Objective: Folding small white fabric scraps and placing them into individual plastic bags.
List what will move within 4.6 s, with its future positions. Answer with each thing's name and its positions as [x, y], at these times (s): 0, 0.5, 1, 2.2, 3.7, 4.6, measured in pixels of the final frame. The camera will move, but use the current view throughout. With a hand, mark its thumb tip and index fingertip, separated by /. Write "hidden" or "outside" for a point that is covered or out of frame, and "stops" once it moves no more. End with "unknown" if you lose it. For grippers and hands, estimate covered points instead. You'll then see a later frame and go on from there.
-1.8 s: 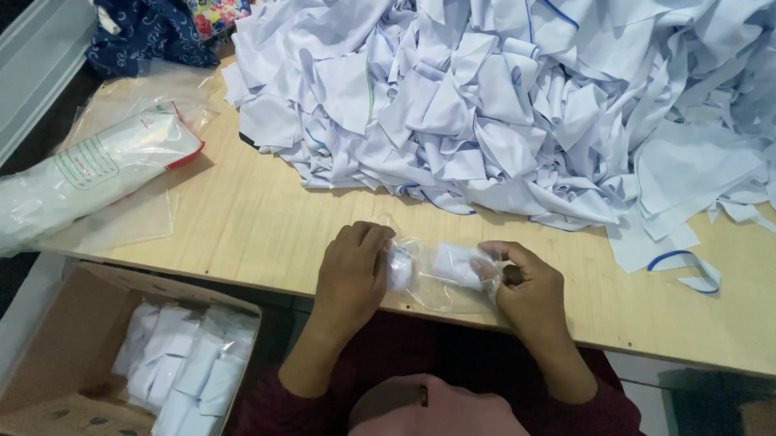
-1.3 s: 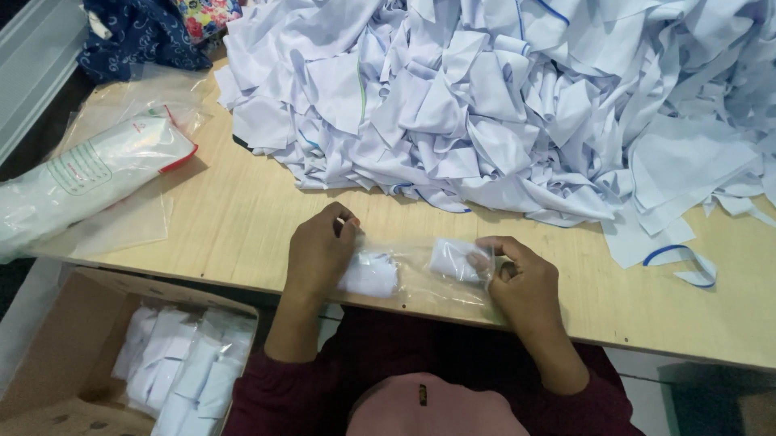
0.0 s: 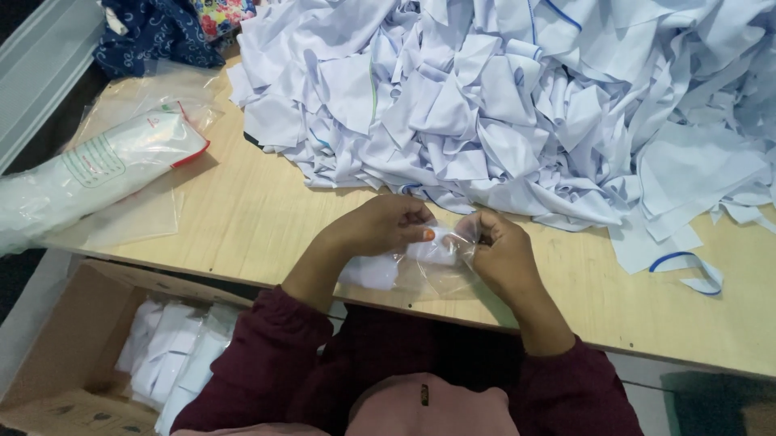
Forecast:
clear plastic bag: [415, 264] [414, 260] [407, 262] [410, 263] [437, 265] [425, 267]
folded white fabric roll: [370, 271] [372, 275] [368, 271] [374, 277] [381, 269] [392, 263]
folded white fabric roll: [433, 246] [427, 243] [423, 244] [439, 249] [551, 242] [552, 244]
left hand: [433, 241]/[431, 229] [415, 214]/[419, 205] [374, 280]/[363, 249] [334, 235]/[335, 250] [340, 248]/[345, 231] [360, 228]/[362, 231]
right hand: [451, 243]/[456, 235] [453, 244]/[453, 236] [447, 245]/[447, 230] [457, 244]/[460, 236] [568, 246]/[575, 232] [425, 278]/[424, 260]

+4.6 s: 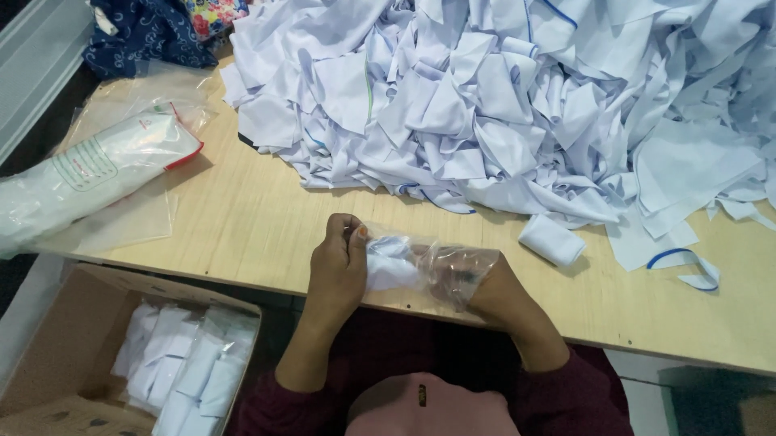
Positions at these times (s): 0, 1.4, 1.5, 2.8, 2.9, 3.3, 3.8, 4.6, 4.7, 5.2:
clear plastic bag: [424, 266] [420, 269] [421, 269] [383, 230] stops
folded white fabric roll: [390, 263] [393, 276] [397, 266] [481, 309] [478, 306] [475, 307] [480, 307] [481, 303] [481, 303] [496, 308]
left hand: [358, 228]/[360, 230] [371, 234]/[377, 237] [362, 230]/[364, 225] [462, 306]/[460, 309] [462, 310]/[459, 317] [460, 315]/[460, 322] [466, 304]/[467, 302] [464, 286]/[458, 281] [465, 287]/[461, 283] [465, 302]/[467, 297]
right hand: [424, 277]/[423, 260] [412, 288]/[420, 263] [414, 288]/[422, 261] [495, 325]/[489, 282] [495, 312]/[489, 281] [495, 300]/[484, 290] [494, 341]/[486, 311] [488, 298]/[491, 283] [490, 300]/[492, 287] [513, 312]/[510, 297]

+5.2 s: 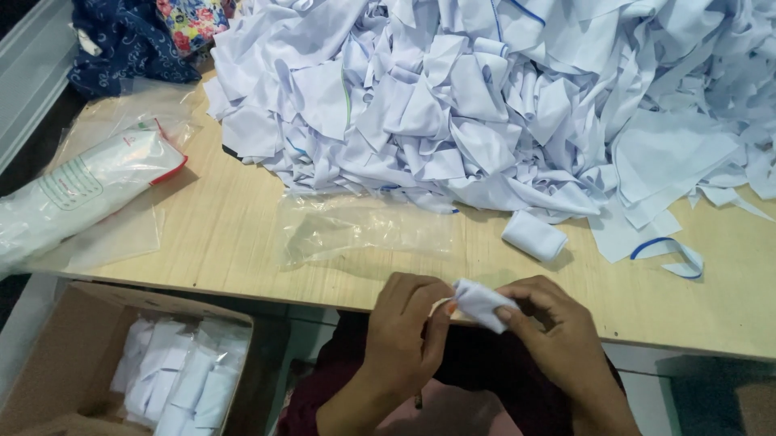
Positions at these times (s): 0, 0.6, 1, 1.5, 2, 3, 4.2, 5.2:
clear plastic bag: [366, 231] [353, 227] [344, 228] [386, 244] [405, 257] [384, 258] [375, 267] [413, 275]
folded white fabric roll: [484, 305] [433, 252] [402, 244] [412, 257] [413, 275] [381, 276] [326, 293] [361, 271]
left hand: [448, 300]/[451, 295] [430, 251]/[430, 226] [362, 277]/[311, 266] [427, 268]/[434, 260] [440, 279]/[469, 274] [397, 295]/[401, 273] [385, 306]/[378, 254] [399, 281]/[404, 257]
right hand: [500, 308]/[498, 294] [429, 248]/[430, 242] [418, 252]/[421, 236] [437, 271]/[444, 254] [437, 272]/[443, 272] [415, 269]/[410, 254] [398, 305]/[378, 252] [426, 303]/[420, 269]

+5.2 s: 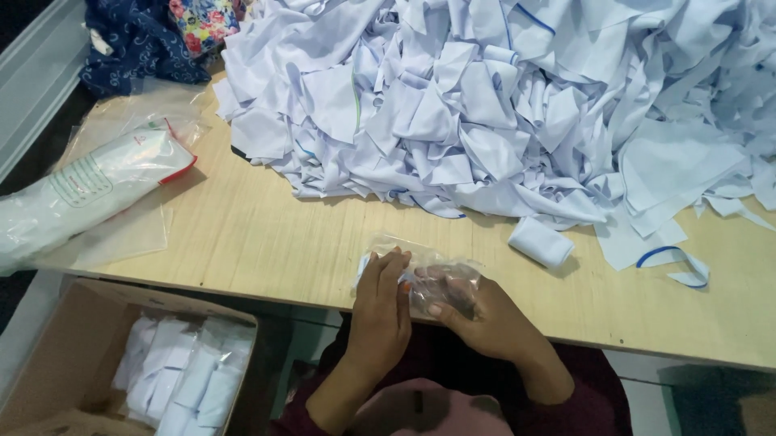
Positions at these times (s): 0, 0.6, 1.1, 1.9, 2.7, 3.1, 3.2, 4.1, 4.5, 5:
clear plastic bag: [418, 276] [446, 270] [437, 277] [417, 265] [412, 270] [410, 265] stops
folded white fabric roll: [367, 271] [362, 267] [364, 259] [366, 265] [354, 258] [362, 266] [363, 267] [377, 282] stops
folded white fabric roll: [541, 242] [541, 242] [533, 248] [506, 307] [442, 279] [432, 252] [430, 248] [416, 238] [398, 252] [397, 244]
left hand: [405, 282]/[410, 258] [412, 272]/[417, 259] [407, 283]/[425, 274] [488, 305]/[486, 304] [395, 265]/[404, 254] [404, 273]/[404, 249] [406, 273]/[398, 237] [430, 236]/[430, 220] [430, 234]/[433, 214] [400, 226]/[398, 212]
right hand: [431, 304]/[425, 271] [602, 264]/[604, 245] [535, 266]/[542, 242] [505, 314]/[505, 296] [463, 294]/[454, 264] [445, 250]/[458, 247] [444, 246]/[454, 240] [447, 239]/[448, 233] [443, 237]/[429, 229] [417, 252]/[423, 246]

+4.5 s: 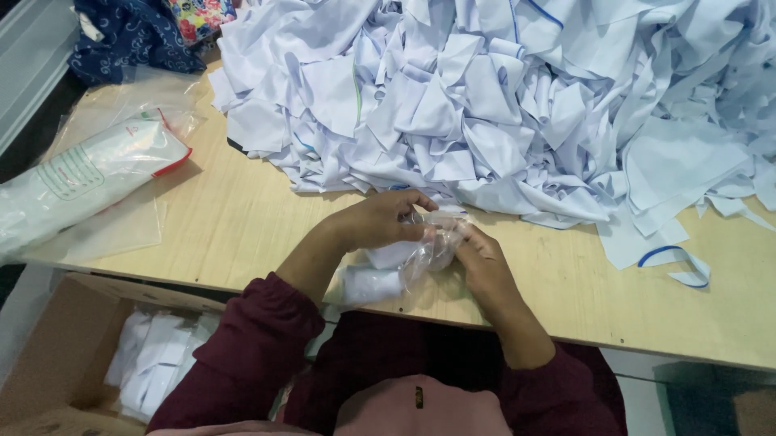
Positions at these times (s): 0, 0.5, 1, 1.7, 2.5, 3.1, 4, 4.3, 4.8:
clear plastic bag: [406, 260] [408, 263] [397, 259] [395, 260] [388, 263] [391, 258] [385, 253] [381, 257] [383, 268]
folded white fabric roll: [371, 285] [377, 284] [348, 275] [343, 273] [340, 271] [339, 267] [340, 274] stops
folded white fabric roll: [398, 251] [398, 242] [386, 242] [382, 244] [363, 239] [365, 236] [365, 237] [360, 240] [358, 252]
left hand: [431, 232]/[434, 212] [401, 225]/[399, 210] [400, 311]/[384, 272] [401, 309]/[371, 268] [403, 309]/[379, 262] [403, 307]/[368, 260] [337, 221]/[339, 222] [329, 222]/[326, 211] [290, 236]/[294, 219]
right hand: [444, 236]/[430, 228] [418, 251]/[424, 245] [413, 261]/[412, 256] [409, 286]/[408, 261] [410, 293]/[427, 280] [423, 284]/[412, 262] [391, 286]/[407, 258] [402, 293]/[411, 263] [401, 303]/[411, 272]

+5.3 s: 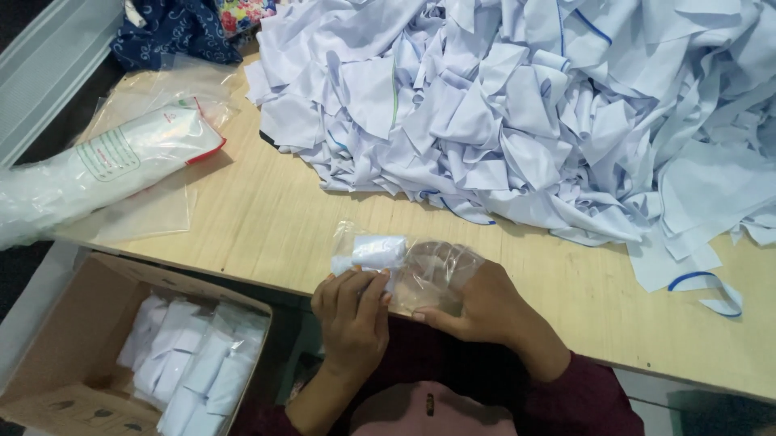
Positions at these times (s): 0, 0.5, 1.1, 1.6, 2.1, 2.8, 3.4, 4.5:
clear plastic bag: [403, 266] [400, 266] [401, 266] [400, 264] [396, 267] [416, 262] [393, 246] [420, 236]
folded white fabric roll: [347, 268] [347, 265] [350, 261] [348, 259] [349, 257] [364, 269] [359, 259] [369, 238]
folded white fabric roll: [380, 251] [384, 245] [376, 240] [369, 237] [372, 231] [374, 228] [374, 228] [377, 214]
left hand: [384, 292]/[385, 275] [388, 289]/[389, 271] [388, 286]/[387, 268] [387, 282]/[391, 267] [385, 279]/[388, 267] [395, 289]/[390, 257] [394, 288]/[396, 249] [396, 252]/[406, 219]
right hand: [416, 316]/[430, 274] [404, 320]/[411, 275] [407, 315]/[417, 279] [414, 303]/[414, 284] [397, 254]/[382, 235] [456, 284]/[475, 279] [400, 276]/[412, 237] [438, 254]/[433, 241]

